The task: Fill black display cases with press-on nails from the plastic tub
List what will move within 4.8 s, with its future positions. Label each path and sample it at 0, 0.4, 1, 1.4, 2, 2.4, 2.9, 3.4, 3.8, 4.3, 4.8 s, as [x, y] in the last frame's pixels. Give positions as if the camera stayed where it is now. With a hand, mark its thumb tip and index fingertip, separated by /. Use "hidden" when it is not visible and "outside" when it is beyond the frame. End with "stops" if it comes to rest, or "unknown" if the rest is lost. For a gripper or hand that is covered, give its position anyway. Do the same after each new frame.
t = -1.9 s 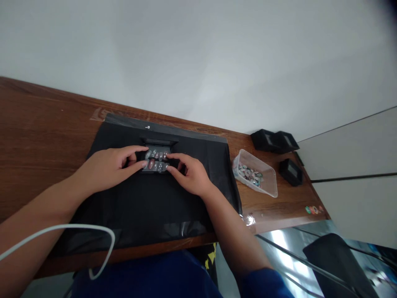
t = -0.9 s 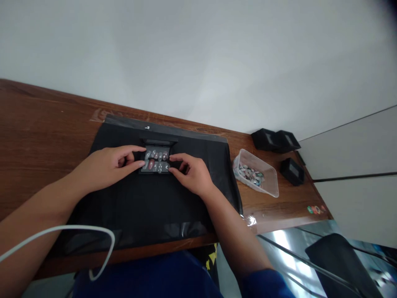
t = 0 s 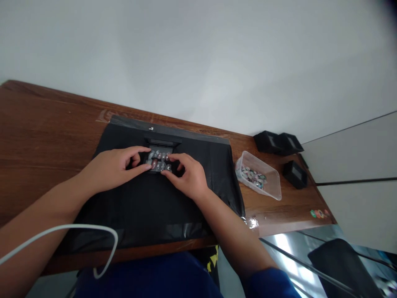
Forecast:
left hand: [149, 164]/[148, 153] [149, 165]/[148, 153] [154, 166]/[149, 152] [159, 164]/[150, 151] [148, 169]/[148, 154] [147, 167]/[145, 151] [145, 163]/[145, 152] [145, 162]/[146, 153] [146, 162]/[139, 159] [147, 165]/[139, 143] [148, 168]/[143, 145]
right hand: [161, 171]/[164, 158] [163, 168]/[164, 158] [169, 166]/[168, 159] [168, 166]/[168, 159] [169, 171]/[168, 160] [169, 170]/[167, 160] [169, 169]/[167, 161] [171, 169]/[167, 160] [187, 161]/[183, 143] [171, 155]/[172, 137] [177, 151]/[170, 147]

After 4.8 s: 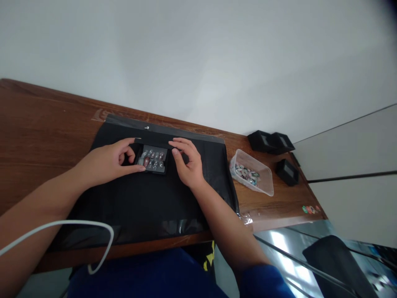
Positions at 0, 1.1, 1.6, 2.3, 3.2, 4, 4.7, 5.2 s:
left hand: [144, 166]/[139, 144] [139, 167]/[138, 143] [141, 167]/[140, 144] [141, 168]/[138, 146] [148, 158]/[144, 151] [146, 159]/[144, 143] [145, 163]/[144, 143] [143, 160]/[144, 141]
right hand: [172, 149]/[165, 145] [160, 172]/[161, 162] [160, 174]/[161, 151] [157, 179]/[163, 146] [162, 171]/[170, 135] [161, 174]/[167, 139] [162, 174]/[167, 138] [164, 173]/[172, 136]

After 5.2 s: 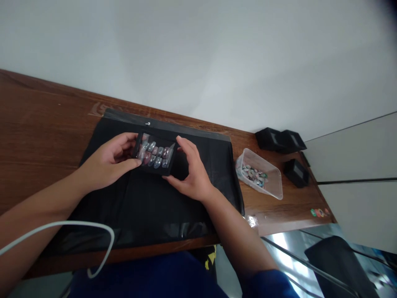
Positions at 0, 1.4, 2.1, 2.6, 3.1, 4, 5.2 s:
black display case filled with nails: [156, 154] [155, 154] [160, 150] [160, 150] [161, 153] [193, 146] [285, 198]
left hand: [143, 160]/[145, 138] [144, 159]/[145, 141] [145, 159]/[148, 138] [150, 169]/[152, 151] [149, 173]/[149, 157] [146, 158]/[155, 151] [146, 156]/[149, 148]
right hand: [166, 174]/[175, 135] [164, 174]/[178, 132] [169, 172]/[183, 131] [175, 168]/[187, 129] [169, 172]/[180, 130] [190, 165]/[209, 133] [262, 209]/[328, 186]

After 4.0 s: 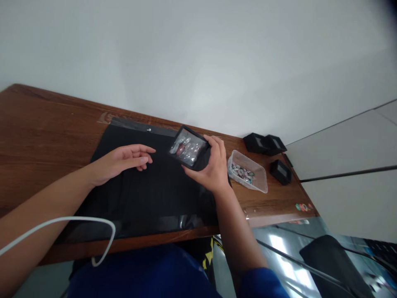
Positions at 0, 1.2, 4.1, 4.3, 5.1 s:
black display case filled with nails: [188, 147] [265, 185] [297, 191] stops
empty black display case: [281, 171] hidden hidden [280, 170] [196, 149]
left hand: [148, 157]/[154, 153] [148, 156]/[150, 150] [133, 141]/[139, 143] [143, 143]/[144, 145] [146, 154]/[153, 151]
right hand: [186, 164]/[201, 135] [247, 196]/[287, 170] unknown

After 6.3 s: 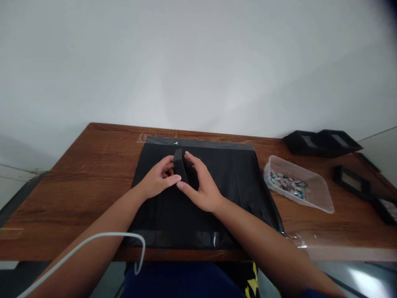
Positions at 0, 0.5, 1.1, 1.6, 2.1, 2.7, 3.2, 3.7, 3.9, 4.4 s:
empty black display case: [182, 167] [184, 169] [184, 169] [186, 168] [190, 170] [193, 167] stops
small bunch of press-on nails: hidden hidden hidden hidden hidden hidden hidden [273, 177] [275, 174] [283, 166]
right hand: [176, 185]/[182, 154] [187, 186]/[187, 156] [192, 181]/[187, 157] [199, 168]/[200, 149] [200, 153]/[196, 146] [277, 147]/[269, 151] [269, 181]/[265, 170] [269, 180]/[272, 179] [275, 177]/[277, 177] [282, 170]/[281, 169]

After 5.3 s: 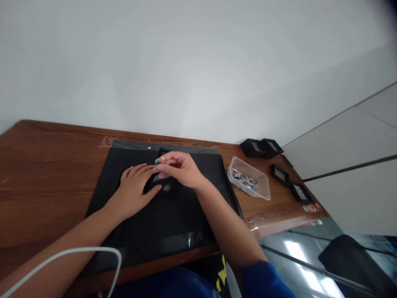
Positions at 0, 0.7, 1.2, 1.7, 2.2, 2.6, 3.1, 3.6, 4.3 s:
small bunch of press-on nails: [158, 164] [158, 173] [164, 168] [162, 174] [158, 176] [158, 177] [158, 177] [158, 176] [158, 173]
left hand: [158, 183]/[158, 171] [158, 177]/[159, 171] [159, 202]/[164, 184] [160, 187]/[161, 173] [160, 179]/[163, 170] [159, 179]/[160, 172] [158, 180]/[159, 174] [156, 178]/[154, 173] [158, 176]/[155, 171]
right hand: [154, 169]/[157, 163] [155, 175]/[156, 171] [163, 170]/[161, 173] [159, 178]/[166, 182] [153, 180]/[165, 183] [155, 184]/[164, 183] [160, 183]/[161, 183] [156, 186]/[161, 181] [154, 182]/[161, 176]

